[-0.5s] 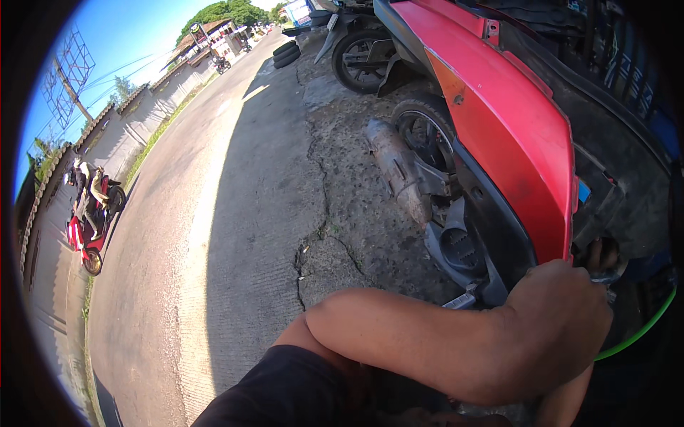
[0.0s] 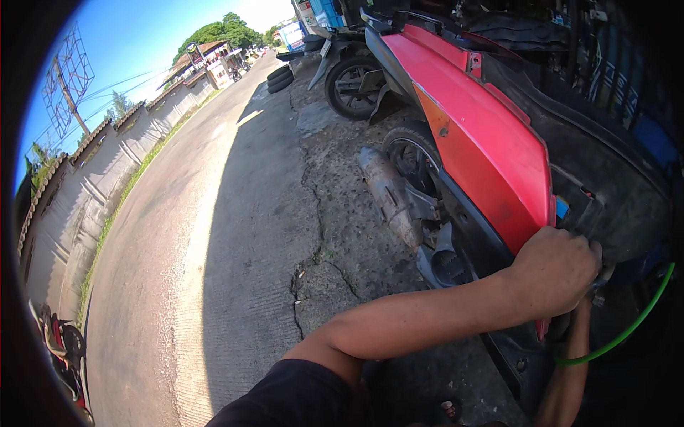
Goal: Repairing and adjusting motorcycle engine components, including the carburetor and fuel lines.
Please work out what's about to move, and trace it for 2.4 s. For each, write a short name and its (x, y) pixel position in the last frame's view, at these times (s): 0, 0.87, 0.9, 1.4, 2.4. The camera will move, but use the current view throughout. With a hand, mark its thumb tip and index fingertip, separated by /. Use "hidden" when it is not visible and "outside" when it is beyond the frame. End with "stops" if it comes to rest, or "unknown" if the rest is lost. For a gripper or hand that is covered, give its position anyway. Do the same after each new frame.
silver metal wrench: hidden hidden hidden (616, 369) (592, 372)
left hand: (577, 274)/(575, 261) (586, 267)/(577, 261) (586, 266)/(577, 261) (583, 260)/(580, 253) (569, 304)/(578, 275)
right hand: (565, 256)/(574, 250) (565, 250)/(571, 249) (565, 250)/(570, 249) (571, 245)/(587, 237) (574, 385)/(579, 379)

